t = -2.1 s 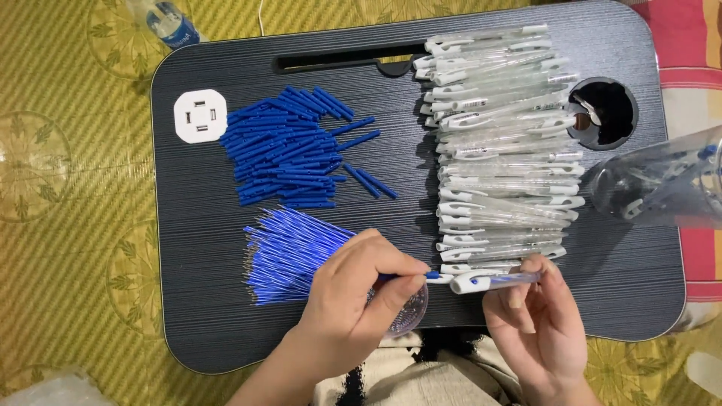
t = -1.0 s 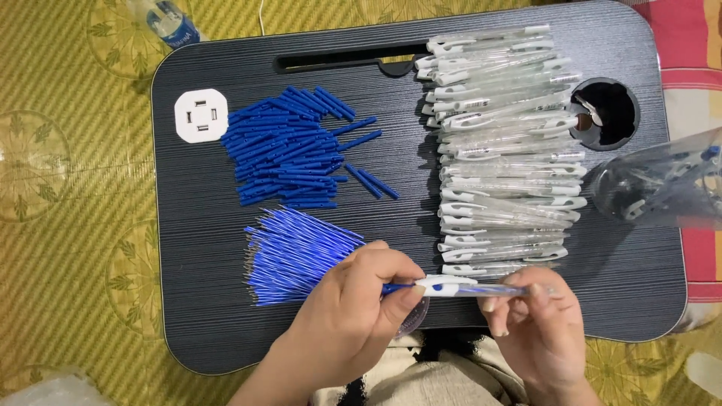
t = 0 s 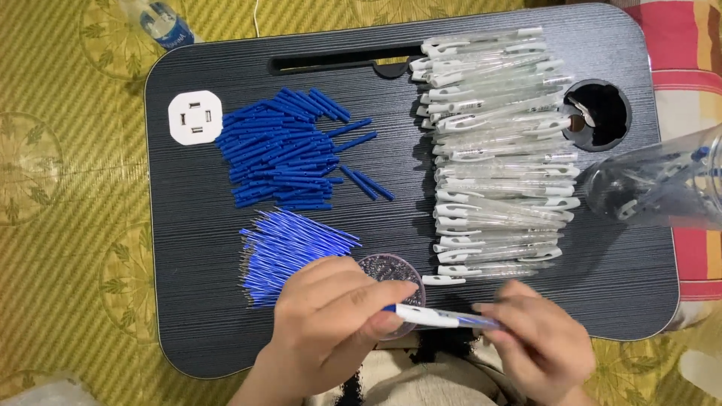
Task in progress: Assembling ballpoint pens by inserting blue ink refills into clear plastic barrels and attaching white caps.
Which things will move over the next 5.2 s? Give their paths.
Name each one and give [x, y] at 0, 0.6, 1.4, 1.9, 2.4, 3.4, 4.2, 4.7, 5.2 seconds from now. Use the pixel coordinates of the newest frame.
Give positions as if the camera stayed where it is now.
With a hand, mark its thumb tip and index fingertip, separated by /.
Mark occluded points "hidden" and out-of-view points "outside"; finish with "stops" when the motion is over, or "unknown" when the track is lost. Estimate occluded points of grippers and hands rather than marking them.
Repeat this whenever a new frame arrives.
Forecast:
clear pen barrel with white clip: [448, 319] [665, 363] hidden hidden hidden hidden hidden hidden hidden
clear pen barrel with white clip: [476, 279] [476, 279] [476, 279] [476, 279] [484, 285] [494, 313] [492, 311] [467, 322] [465, 333]
small metal spring: hidden hidden hidden hidden hidden hidden hidden [428, 319] [425, 335]
left hand: [403, 314]/[407, 292] [461, 387]/[470, 310] [428, 340]/[444, 309] [401, 327]/[417, 296] [398, 318]/[408, 302] [410, 309]/[405, 301] [402, 308]/[404, 291] [428, 335]/[416, 321] [452, 368]/[440, 317]
right hand: [483, 328]/[484, 313] [569, 394]/[564, 310] unknown

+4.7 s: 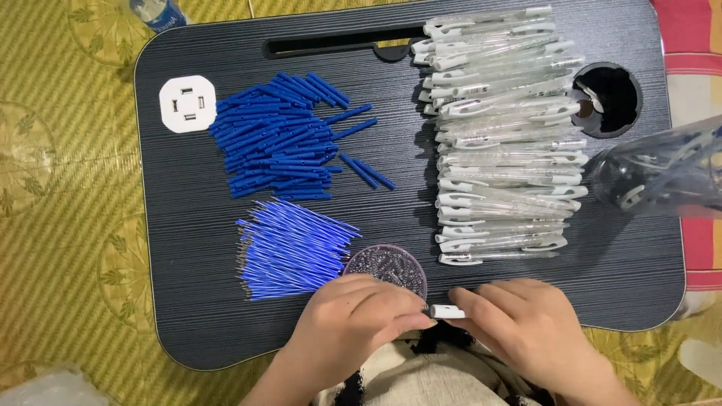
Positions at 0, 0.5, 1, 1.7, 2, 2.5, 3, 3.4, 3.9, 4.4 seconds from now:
clear pen barrel with white clip: [468, 312] [465, 325] [522, 317] [513, 313] [482, 312] [456, 317] [487, 324] [487, 326] [487, 325] [476, 314]
small metal spring: [428, 310] [425, 328] hidden hidden hidden hidden hidden hidden hidden hidden
thin blue ink refill: hidden hidden hidden [347, 250] [327, 301] [355, 315] [452, 320] hidden hidden hidden
blue plastic pen plunger: [376, 174] [376, 174] [376, 174] [376, 174] [376, 174] [376, 174] [376, 174] [382, 195] [391, 227] [403, 268]
left hand: [428, 326]/[416, 313] [452, 361]/[440, 310] [338, 234]/[338, 217] [357, 243]/[356, 237] [304, 315]/[269, 316] [300, 324]/[274, 312] [457, 365]/[472, 334] [382, 199]/[392, 178] [366, 196]/[379, 182] [392, 264]/[376, 242]
right hand: [458, 320]/[457, 293] [462, 333]/[454, 301] [487, 315]/[496, 300] [477, 313]/[489, 295] [464, 310]/[470, 290] [442, 320]/[439, 291] [459, 323]/[461, 299] [454, 318]/[464, 298] [455, 317]/[463, 297] [445, 316]/[444, 296]

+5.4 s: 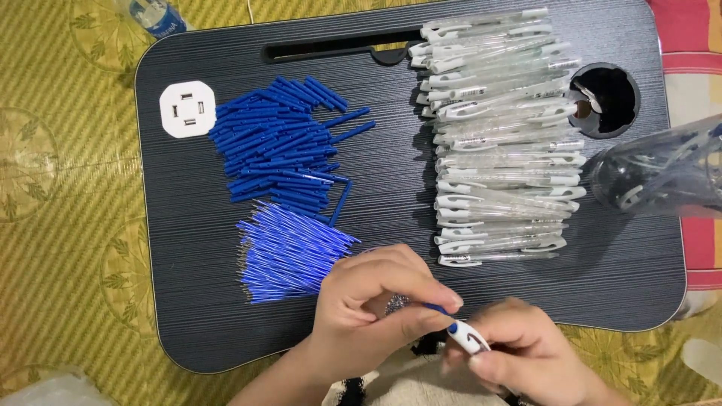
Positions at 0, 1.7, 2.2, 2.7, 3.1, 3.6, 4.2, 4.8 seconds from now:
clear pen barrel with white clip: [496, 258] [496, 258] [496, 258] [510, 266] [505, 273] [502, 277] [499, 280] [467, 296]
small metal spring: hidden hidden hidden hidden hidden hidden [396, 273] [410, 285]
left hand: [451, 326]/[443, 304] [435, 310]/[440, 305] [399, 285]/[405, 276] [396, 275]/[398, 266] [395, 283]/[393, 273] [397, 288]/[391, 287] [392, 289]/[403, 264] [403, 287]/[408, 280]

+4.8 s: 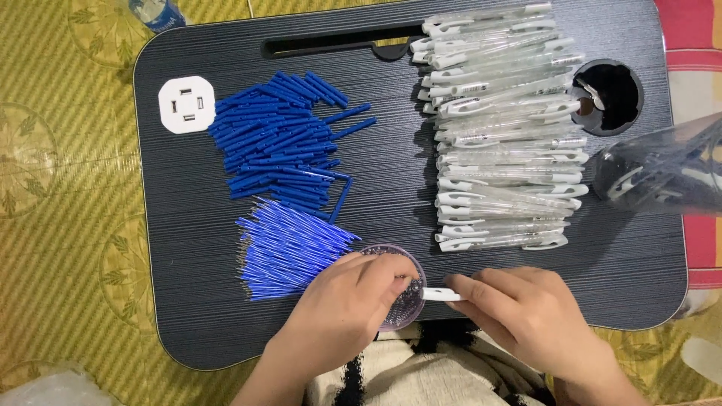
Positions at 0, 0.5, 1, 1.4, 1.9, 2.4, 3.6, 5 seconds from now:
clear pen barrel with white clip: [468, 295] [457, 293] [476, 300] [485, 294] [482, 296] [480, 292] [481, 297] [488, 276]
blue plastic pen plunger: [341, 200] [341, 200] [341, 200] [341, 200] [341, 200] [341, 200] [341, 200] [428, 256]
thin blue ink refill: hidden hidden hidden hidden [358, 232] [356, 255] [464, 289] hidden
left hand: [403, 287]/[408, 279] [406, 288]/[410, 280] [366, 234]/[365, 222] [341, 225]/[339, 214] [356, 238]/[357, 226] [350, 258]/[351, 254] [348, 204]/[336, 186] [393, 280]/[409, 258]
right hand: [458, 305]/[454, 282] [452, 302]/[446, 279] [468, 306]/[464, 281] [476, 301]/[471, 280] [472, 301]/[468, 281] [473, 300]/[467, 280] [461, 300]/[457, 279] [470, 281]/[463, 255]

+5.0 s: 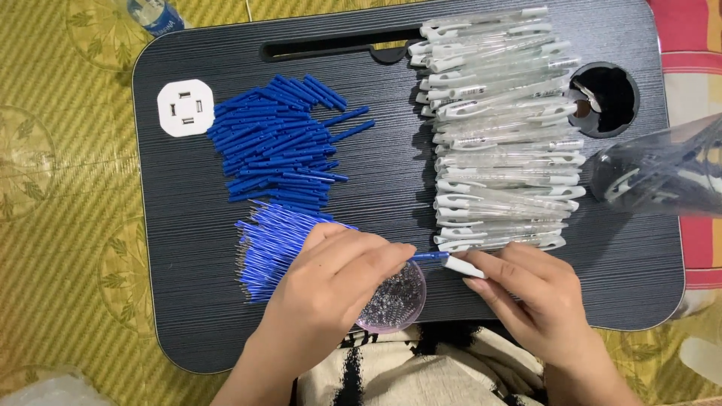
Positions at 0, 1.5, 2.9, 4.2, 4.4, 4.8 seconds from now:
clear pen barrel with white clip: [485, 276] [475, 297] hidden hidden hidden hidden
clear pen barrel with white clip: [495, 242] [495, 242] [495, 242] [504, 261] [491, 270] [467, 286]
blue plastic pen plunger: [426, 257] [438, 289] hidden hidden hidden hidden
small metal spring: hidden hidden hidden hidden [399, 286] [411, 295]
left hand: [392, 282]/[408, 259] [434, 292]/[422, 294] [408, 309]/[413, 299] [387, 291]/[386, 291] [393, 295]/[393, 293] [399, 301]/[399, 297]
right hand: [469, 282]/[461, 257] [462, 296]/[455, 274] [695, 236]/[677, 243] [508, 264]/[507, 255] [493, 274]/[492, 261] [462, 297]/[458, 277]

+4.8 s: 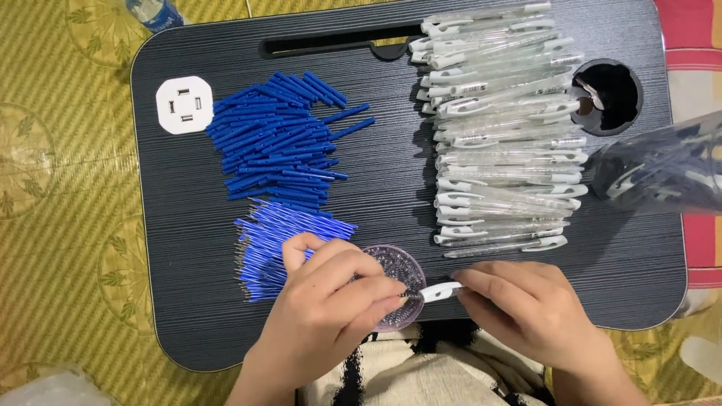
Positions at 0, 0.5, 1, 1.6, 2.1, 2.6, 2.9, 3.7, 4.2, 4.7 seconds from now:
clear pen barrel with white clip: [468, 286] [504, 286] [509, 280] [496, 282] [450, 289] [454, 295] [465, 294] [472, 289] [469, 287] [459, 299]
thin blue ink refill: hidden hidden [344, 229] [259, 248] [333, 276] [344, 277] [403, 286] [464, 296] [461, 293] hidden
blue plastic pen plunger: hidden hidden hidden hidden hidden hidden hidden hidden [343, 240] [385, 287]
left hand: [399, 302]/[399, 298] [359, 258]/[354, 232] [347, 236]/[345, 230] [276, 253]/[250, 235] [286, 277]/[251, 254] [304, 276]/[283, 259] [380, 309]/[380, 266] [326, 228]/[324, 219] [349, 252]/[347, 238] [372, 282]/[356, 260]
right hand: [463, 297]/[459, 276] [486, 294]/[493, 279] [495, 289]/[507, 276] [485, 292]/[490, 275] [439, 297]/[436, 277] [439, 302]/[435, 282] [449, 302]/[448, 284] [464, 296]/[460, 276] [464, 295]/[459, 275] [447, 308]/[438, 281]

